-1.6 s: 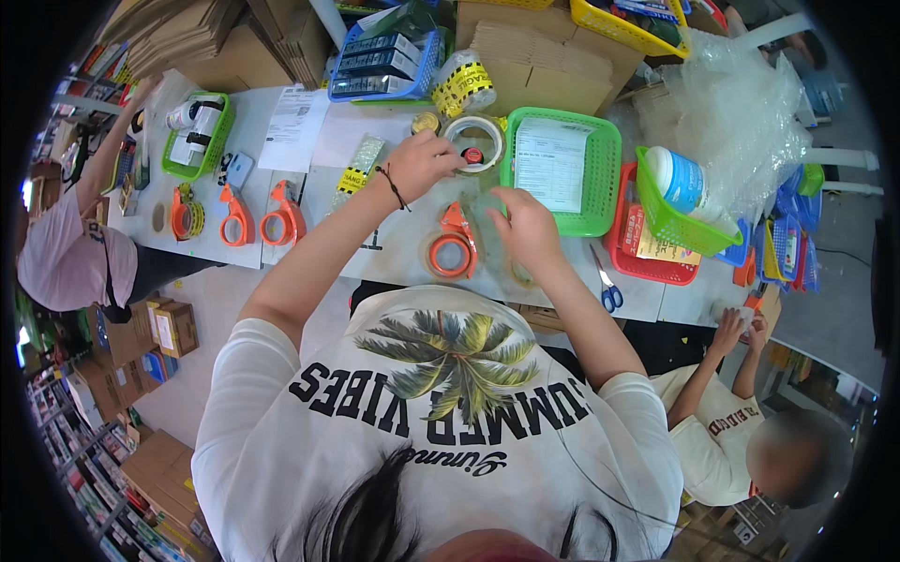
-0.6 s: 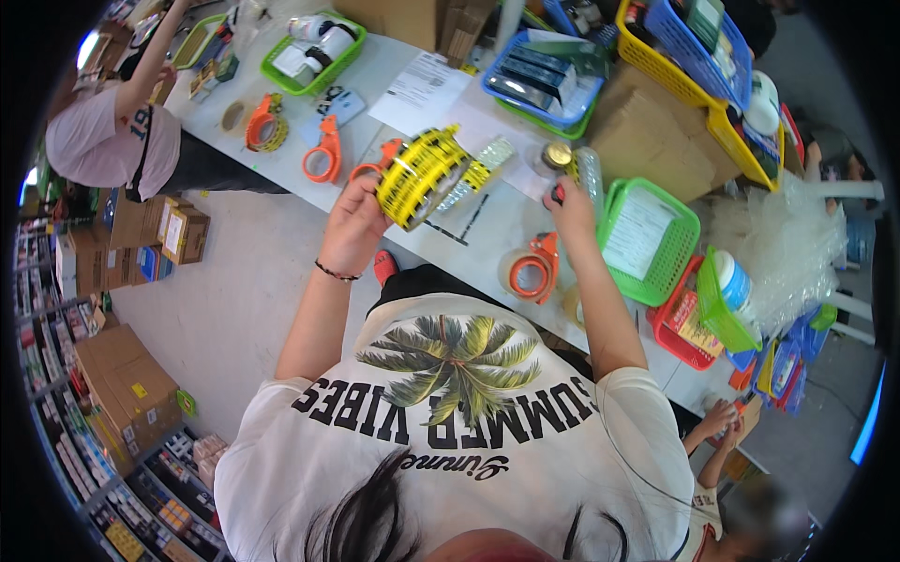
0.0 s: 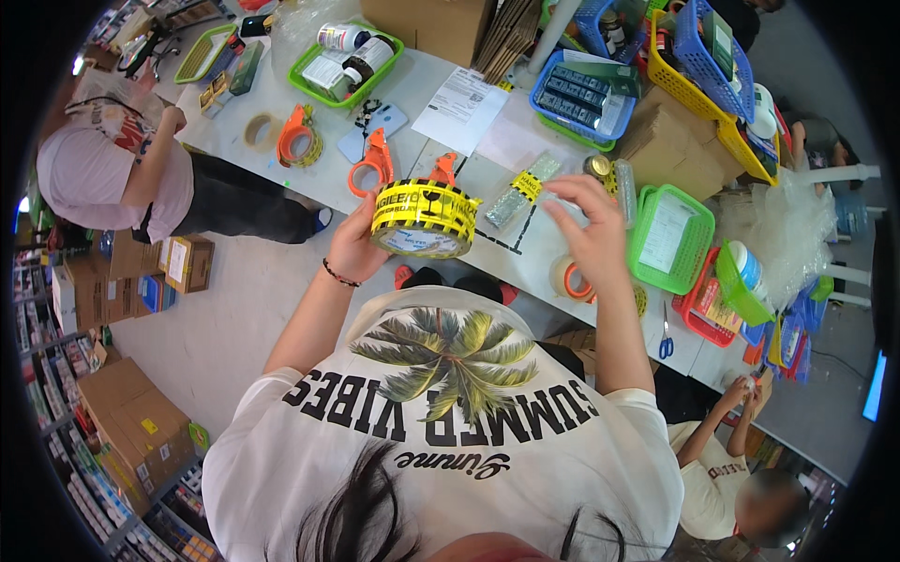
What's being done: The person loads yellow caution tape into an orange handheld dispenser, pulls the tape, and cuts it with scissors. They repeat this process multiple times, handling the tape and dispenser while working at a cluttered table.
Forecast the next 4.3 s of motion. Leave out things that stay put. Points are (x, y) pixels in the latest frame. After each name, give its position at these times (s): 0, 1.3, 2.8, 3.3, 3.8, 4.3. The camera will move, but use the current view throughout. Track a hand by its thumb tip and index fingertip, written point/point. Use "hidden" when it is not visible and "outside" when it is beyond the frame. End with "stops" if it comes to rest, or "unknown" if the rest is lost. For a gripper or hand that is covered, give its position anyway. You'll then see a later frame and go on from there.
yellow caution tape roll: (425, 221) (457, 274) (613, 369) (607, 368) (619, 366) (614, 369)
blue-handled scissors: (665, 337) (665, 337) (665, 337) (657, 332) (649, 384) (645, 370)
left hand: (364, 195)/(402, 186) (467, 299)/(500, 242) (606, 367)/(641, 343) (610, 359)/(643, 331) (623, 356)/(658, 332) (624, 359)/(657, 333)
right hand: (547, 211)/(549, 188) (503, 265)/(509, 261) (693, 298)/(703, 292) (657, 347)/(663, 345) (651, 415)/(651, 396) (642, 398)/(643, 382)

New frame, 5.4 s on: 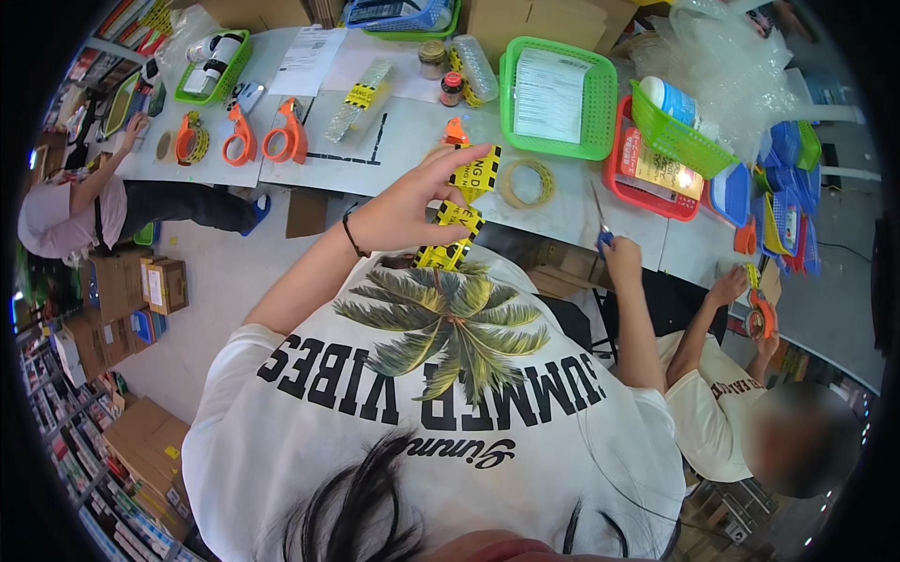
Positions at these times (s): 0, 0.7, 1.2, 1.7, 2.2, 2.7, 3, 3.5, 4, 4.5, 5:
yellow caution tape roll: (447, 242) (455, 234) (469, 220) (576, 204) (564, 197) (564, 197) (564, 197) (564, 197) (564, 197) (564, 197) hidden
orange handheld tape dispenser: (239, 139) (239, 139) (239, 139) (239, 139) (239, 139) (254, 141) (242, 130) (204, 107) (158, 88) (158, 82) (178, 72)
strip of yellow caution tape: (478, 171) (477, 162) (474, 137) (409, 152) (253, 195) (213, 188) (215, 207) (200, 181) (182, 132) (171, 118) (180, 106)
left hand: (462, 232)/(488, 147) (468, 239)/(483, 138) (475, 238)/(477, 126) (392, 259)/(425, 164) (207, 236)/(233, 191) (257, 151)/(250, 145) (250, 138)/(253, 126) (217, 119)/(218, 106) (163, 107)/(186, 86) (146, 106)/(187, 79) (183, 132)/(196, 91)
right hand: (597, 243)/(609, 248) (472, 228)/(479, 214) (482, 223)/(468, 183) (583, 212)/(595, 213) (311, 164)/(290, 153) (229, 186)/(211, 167) (231, 200)/(214, 175) (220, 171)/(209, 132) (197, 121)/(177, 100) (179, 97)/(166, 89) (178, 96)/(167, 91)

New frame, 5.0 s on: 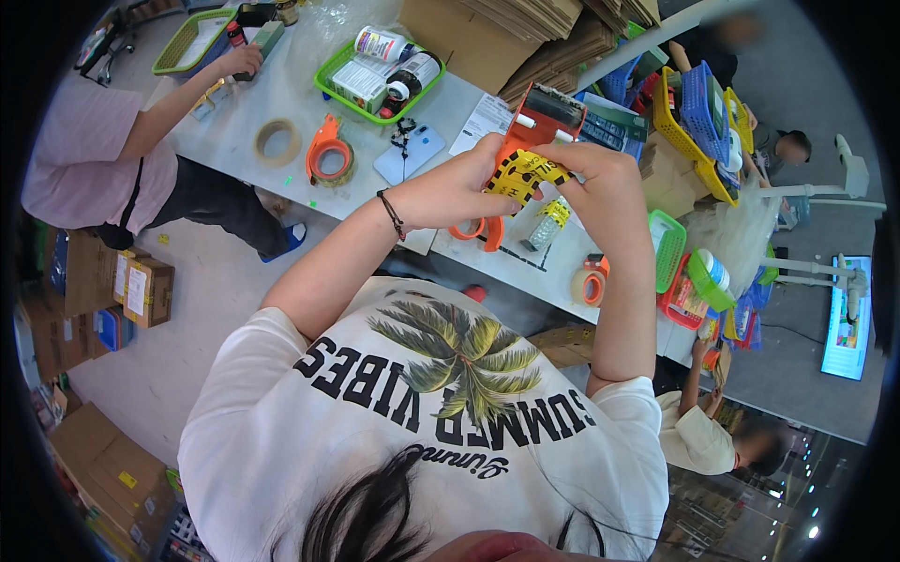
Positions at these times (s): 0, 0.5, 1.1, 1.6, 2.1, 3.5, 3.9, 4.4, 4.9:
orange handheld tape dispenser: (540, 129) (543, 127) (533, 126) (541, 131) (546, 129) (550, 132) (532, 156) (513, 176) (504, 201)
strip of yellow caution tape: (526, 174) (528, 173) (537, 184) (530, 187) (534, 179) (530, 189) (506, 203) (485, 218) (472, 237)
left hand: (511, 204)/(522, 158) (515, 188)/(527, 152) (519, 211)/(520, 155) (512, 232)/(517, 172) (518, 209)/(528, 162) (521, 181)/(535, 171) (508, 189)/(521, 185) (488, 201)/(501, 207) (483, 218)/(488, 225)
right hand: (561, 178)/(540, 151) (559, 173)/(541, 144) (573, 196)/(548, 162) (563, 180)/(543, 158) (570, 174)/(544, 152) (566, 177)/(548, 154) (557, 183)/(542, 163) (531, 200)/(525, 186) (522, 226)/(522, 220)

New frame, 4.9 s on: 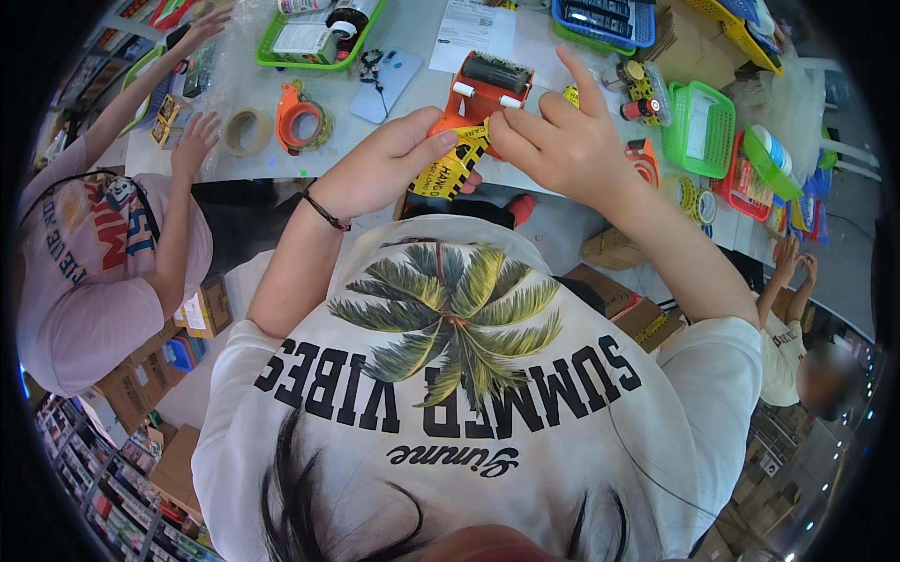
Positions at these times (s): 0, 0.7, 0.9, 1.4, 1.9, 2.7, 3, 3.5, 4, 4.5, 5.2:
orange handheld tape dispenser: (481, 104) (464, 132) (460, 119) (431, 91) (451, 87) (472, 98) (490, 118) (459, 107) (470, 120) (477, 131) (469, 151)
strip of yellow caution tape: (451, 160) (457, 165) (468, 135) (454, 119) (450, 129) (460, 141) (470, 152) (451, 143) (460, 155) (462, 167) (445, 195)
left hand: (456, 134)/(471, 138) (453, 168)/(464, 170) (445, 160)/(439, 157) (446, 135)/(421, 130) (448, 133)/(435, 130) (450, 145)/(449, 140) (456, 161)/(455, 154) (426, 144)/(454, 130) (442, 157)/(463, 149) (447, 168)/(463, 169) (444, 177)/(455, 181)
right hand: (512, 129)/(508, 122) (695, 19)/outside (657, 41)/(669, 23) (469, 86)/(481, 74) (470, 89)/(473, 78) (457, 212)/(449, 124) (473, 178)/(478, 110) (502, 139)/(497, 120) (516, 134)/(517, 124) (507, 156)/(509, 155) (499, 191)/(469, 175)

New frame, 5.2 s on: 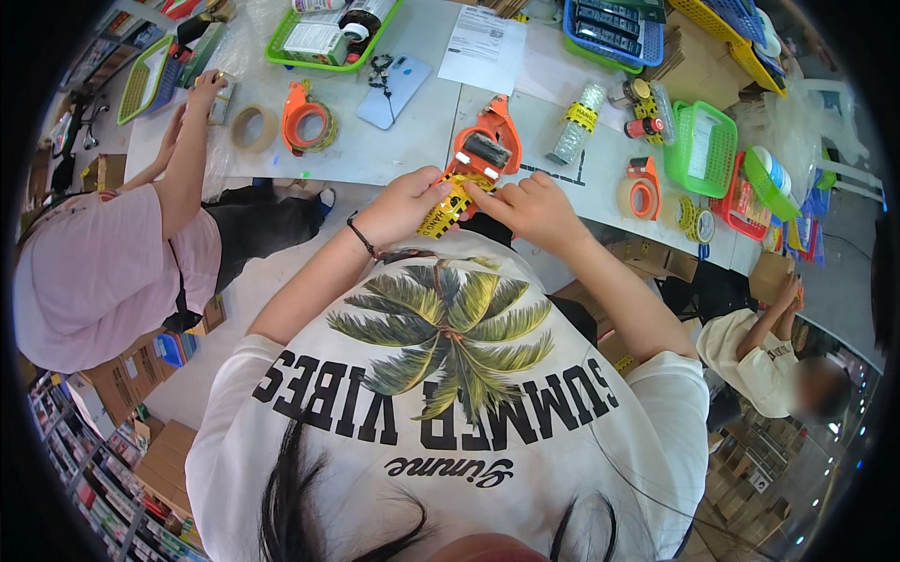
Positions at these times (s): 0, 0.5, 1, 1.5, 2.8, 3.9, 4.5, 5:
orange handheld tape dispenser: (477, 162) (467, 178) (471, 173) (474, 176) (449, 138) (411, 64) (448, 108) (434, 95)
strip of yellow caution tape: (450, 205) (442, 216) (450, 215) (459, 213) (440, 165) (428, 89) (448, 128) (436, 119)
left hand: (450, 187)/(461, 192) (442, 194)/(453, 201) (447, 198)/(462, 202) (444, 207)/(461, 204) (414, 175)/(431, 147) (386, 82)/(404, 76) (405, 139)/(432, 128) (405, 120)/(427, 113)
right hand: (504, 204)/(476, 186) (495, 218)/(476, 191) (488, 199)/(481, 188) (493, 199)/(495, 203) (457, 143)/(447, 117) (426, 125)/(462, 73) (381, 202)/(360, 152) (424, 203)/(420, 151)

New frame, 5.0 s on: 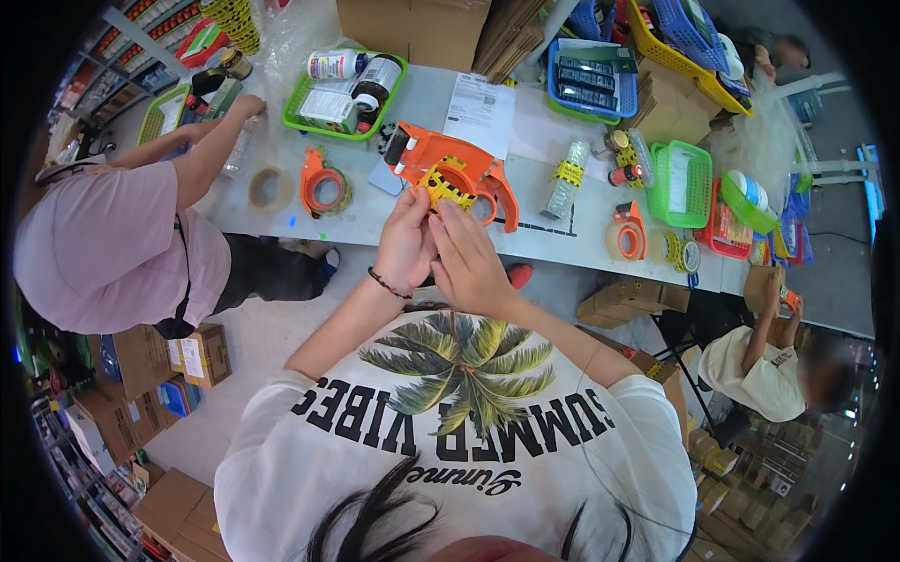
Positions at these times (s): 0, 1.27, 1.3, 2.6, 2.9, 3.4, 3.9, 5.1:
orange handheld tape dispenser: (443, 166) (413, 170) (418, 171) (463, 177) (463, 184) (468, 202) (519, 222) (593, 240)
strip of yellow caution tape: (446, 187) (419, 195) (424, 195) (450, 205) (448, 214) (452, 231) (498, 243) (584, 244)
left hand: (418, 188)/(437, 182) (432, 209)/(424, 209) (435, 211)/(427, 210) (430, 211)/(447, 194) (431, 216)/(452, 199) (438, 226)/(455, 217) (498, 223)/(510, 228) (573, 254)/(568, 235)
right hand: (438, 262)/(434, 217) (433, 207)/(444, 163) (436, 204)/(446, 163) (484, 183)/(474, 176) (481, 199)/(479, 185) (478, 223)/(479, 213) (529, 239)/(528, 233) (683, 277)/(689, 272)

